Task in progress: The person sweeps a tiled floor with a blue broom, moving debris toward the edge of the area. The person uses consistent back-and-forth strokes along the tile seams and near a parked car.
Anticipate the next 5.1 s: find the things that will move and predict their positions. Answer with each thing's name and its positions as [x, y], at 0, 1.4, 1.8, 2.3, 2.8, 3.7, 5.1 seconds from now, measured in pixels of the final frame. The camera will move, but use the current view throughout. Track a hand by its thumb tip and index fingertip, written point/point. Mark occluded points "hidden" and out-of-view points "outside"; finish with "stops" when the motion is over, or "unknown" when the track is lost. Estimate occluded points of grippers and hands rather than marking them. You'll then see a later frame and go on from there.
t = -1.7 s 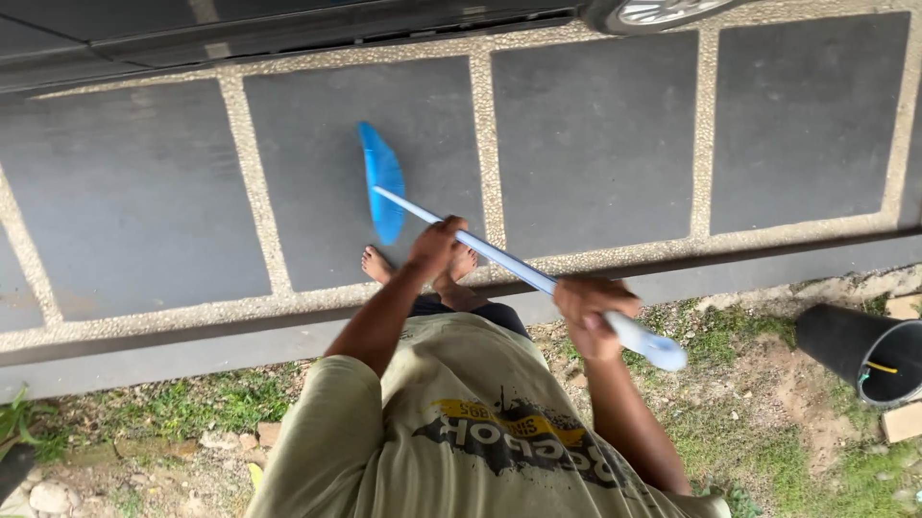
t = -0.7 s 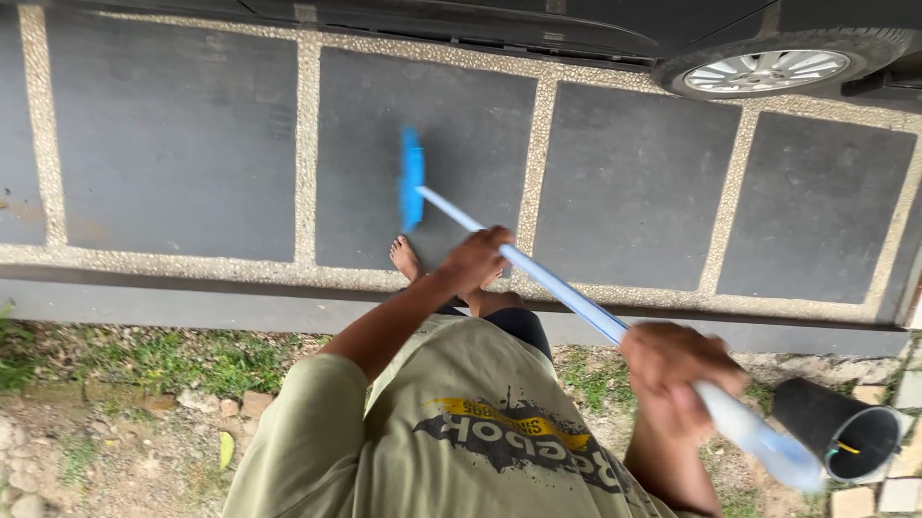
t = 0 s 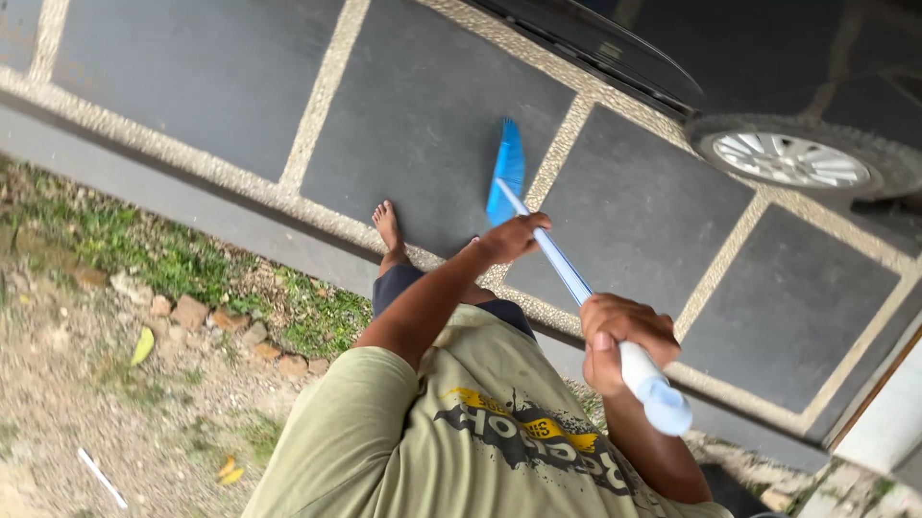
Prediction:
blue broom with long handle: [545, 240] [664, 269] [705, 274] [612, 203] [424, 108] [592, 151] outside
left hand: [542, 244]/[550, 227] [646, 275]/[655, 262] [671, 277]/[681, 268] [578, 205]/[582, 189] [412, 121]/[414, 103] [594, 174]/[601, 161] outside
right hand: [600, 330]/[603, 345] [758, 471]/[742, 472] [770, 351]/[771, 369] [744, 304]/[737, 320] [532, 167]/[541, 182] [659, 129]/[665, 154] outside

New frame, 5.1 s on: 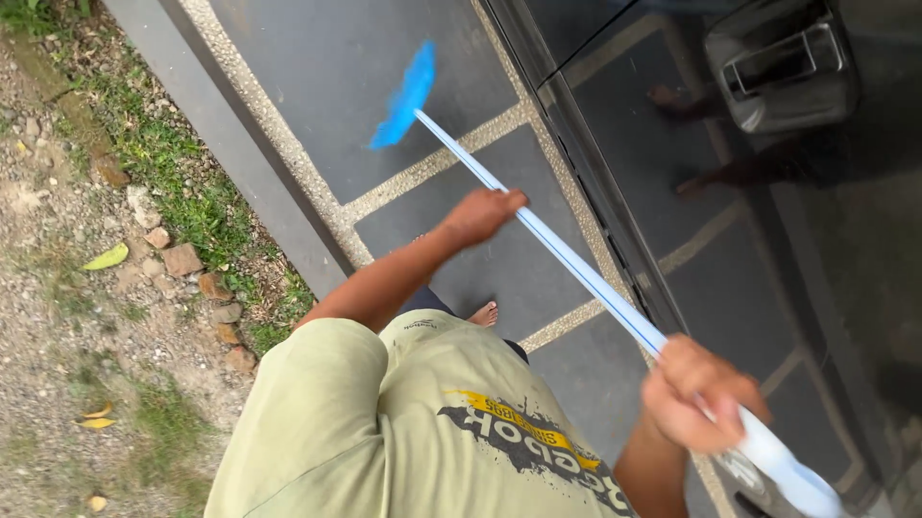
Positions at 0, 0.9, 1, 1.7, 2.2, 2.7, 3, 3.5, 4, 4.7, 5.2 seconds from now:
blue broom with long handle: [527, 217] [626, 327] [595, 288] [475, 112] [628, 298] [634, 329] [565, 233] [439, 89] outside [334, 119] [433, 299]
left hand: [506, 209]/[517, 207] [605, 312]/[613, 306] [575, 275]/[583, 273] [458, 121]/[471, 116] [608, 289]/[611, 288] [616, 324]/[625, 314] [551, 238]/[558, 232] [444, 113]/[449, 112] [370, 40]/[369, 24] [378, 139]/[361, 133] [450, 289]/[440, 294]
right hand: [725, 398]/[704, 401] [770, 403]/[766, 422] [729, 362]/[725, 375] [626, 216]/[624, 228] [860, 495]/[839, 509] [729, 385]/[722, 407] [665, 277]/[660, 294] [536, 114]/[540, 137] [594, 27]/[584, 50] outside [394, 209]/[408, 207]

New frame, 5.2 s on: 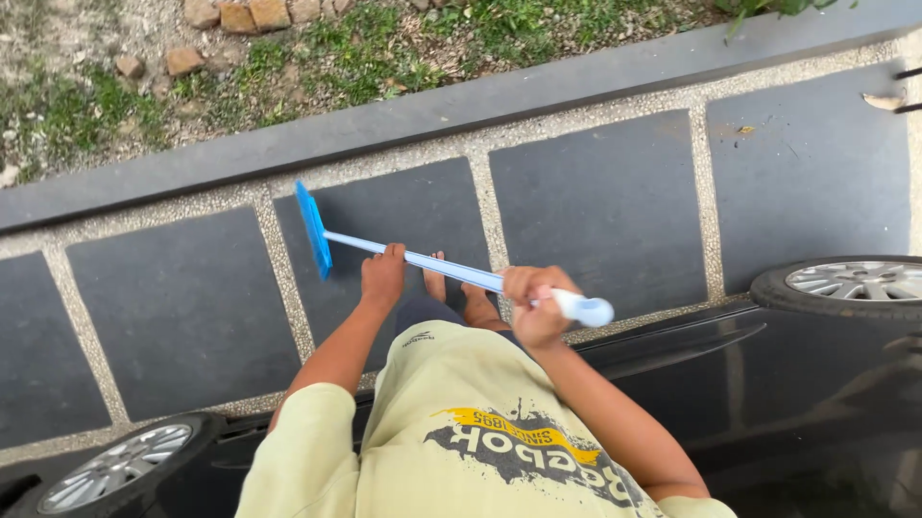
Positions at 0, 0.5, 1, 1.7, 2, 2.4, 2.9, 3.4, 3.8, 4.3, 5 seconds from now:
blue broom with long handle: [416, 259] [469, 245] [506, 262] [451, 272] [562, 248] [744, 220] [835, 229] [749, 240] [701, 216] [618, 180] [820, 168]
left hand: [404, 260]/[402, 249] [471, 239]/[474, 234] [531, 258]/[536, 247] [460, 273]/[452, 265] [540, 247]/[540, 242] [697, 223]/[705, 213] [507, 220]/[487, 228] [563, 172]/[557, 184] [672, 237]/[669, 229] [582, 206]/[576, 195] [744, 195]/[746, 181]
right hand: [544, 288]/[536, 295] [566, 317]/[558, 327] [529, 411]/[536, 403] [617, 324]/[615, 337] [712, 322]/[710, 332] [917, 327]/[904, 333] outside outside outside outside outside

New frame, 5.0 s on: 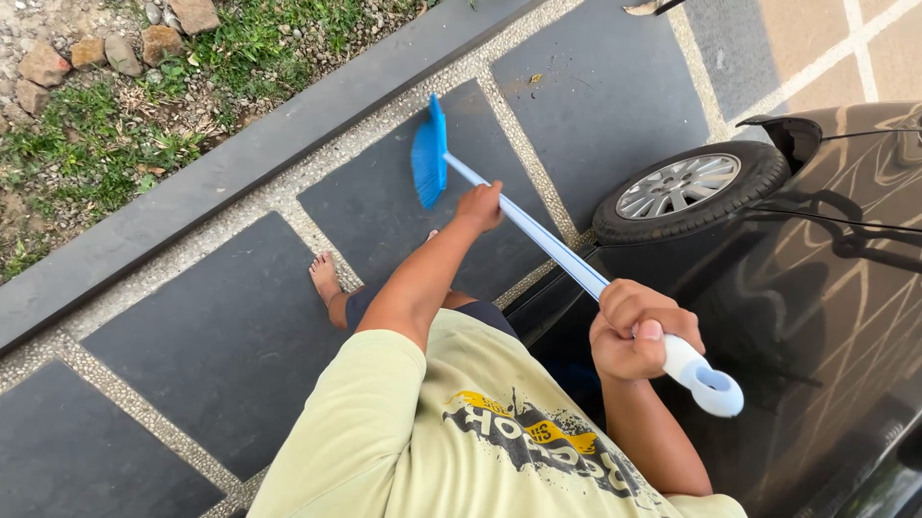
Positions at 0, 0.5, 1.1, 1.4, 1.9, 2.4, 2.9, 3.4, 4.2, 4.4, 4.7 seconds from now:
blue broom with long handle: [509, 207] [537, 255] [321, 334] [391, 291] [567, 215] [528, 293] [351, 332] [509, 208] [638, 191] [563, 229] [472, 250]
left hand: [500, 208]/[497, 194] [531, 247]/[529, 230] [335, 308]/[317, 302] [390, 270]/[378, 266] [537, 196]/[542, 187] [510, 273]/[501, 261] [353, 313]/[337, 312] [484, 205]/[480, 200] [594, 199]/[588, 189] [523, 233]/[516, 225] [447, 251]/[435, 247]
right hand: [644, 321]/[645, 326] [835, 453]/[803, 449] [508, 357]/[509, 366] [512, 333]/[515, 345] [686, 359]/[670, 360] [854, 504]/[826, 498] [541, 342]/[539, 351] [665, 262]/[664, 270] outside [880, 352]/[855, 363] [706, 287]/[698, 299]

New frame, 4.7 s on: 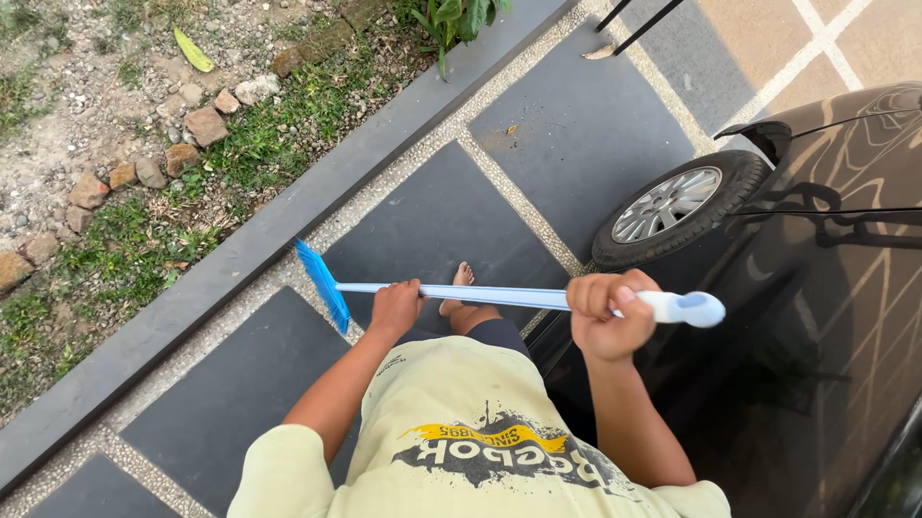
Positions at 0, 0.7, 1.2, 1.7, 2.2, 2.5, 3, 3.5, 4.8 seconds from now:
blue broom with long handle: [432, 291] [551, 185] [561, 211] [461, 279] [539, 209] [606, 154] [649, 155] [487, 236] [625, 180]
left hand: [426, 297]/[415, 295] [532, 195]/[526, 192] [545, 222]/[539, 208] [450, 276]/[441, 267] [523, 216]/[509, 212] [582, 166]/[571, 163] [619, 182]/[610, 168] [474, 252]/[458, 249] [587, 208]/[589, 193]
right hand: [621, 291]/[620, 303] [704, 212]/[701, 221] [786, 240]/[775, 249] [661, 246]/[663, 262] [698, 196]/[700, 209] [743, 157]/[740, 166] outside [693, 206]/[691, 220] [843, 290]/[820, 304]

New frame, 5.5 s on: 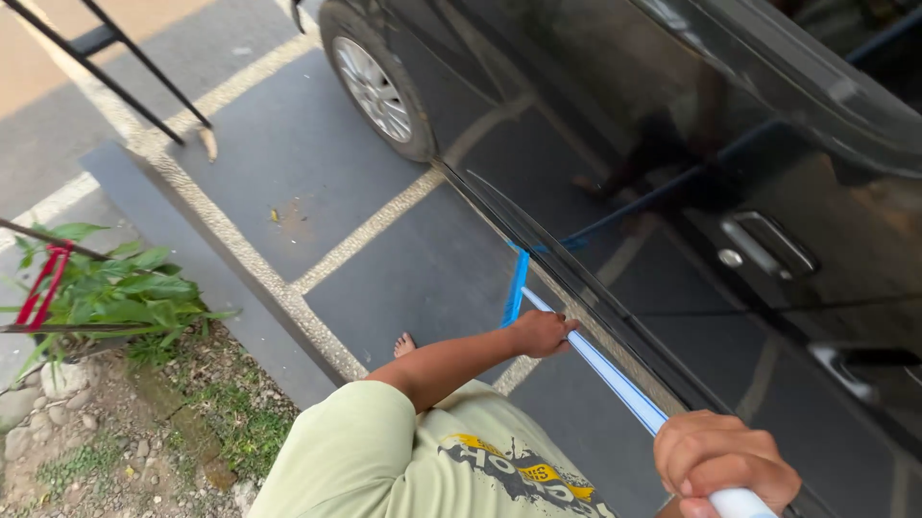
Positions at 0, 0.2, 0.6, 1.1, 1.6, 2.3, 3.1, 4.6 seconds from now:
blue broom with long handle: [579, 341] [620, 397] [603, 437] [486, 335] [418, 279] [534, 383] [447, 302] [507, 344]
left hand: [567, 343]/[573, 325] [609, 401]/[612, 386] [595, 442]/[601, 432] [482, 345]/[486, 331] [411, 289]/[414, 277] [541, 402]/[541, 393] [440, 319]/[449, 305] [491, 336]/[495, 324]
right hand: [687, 487]/[696, 483] outside [633, 484]/[640, 498] [551, 395]/[552, 408] [497, 357]/[498, 370] [544, 432]/[548, 447] [549, 447]/[546, 463] [490, 442]/[508, 451]

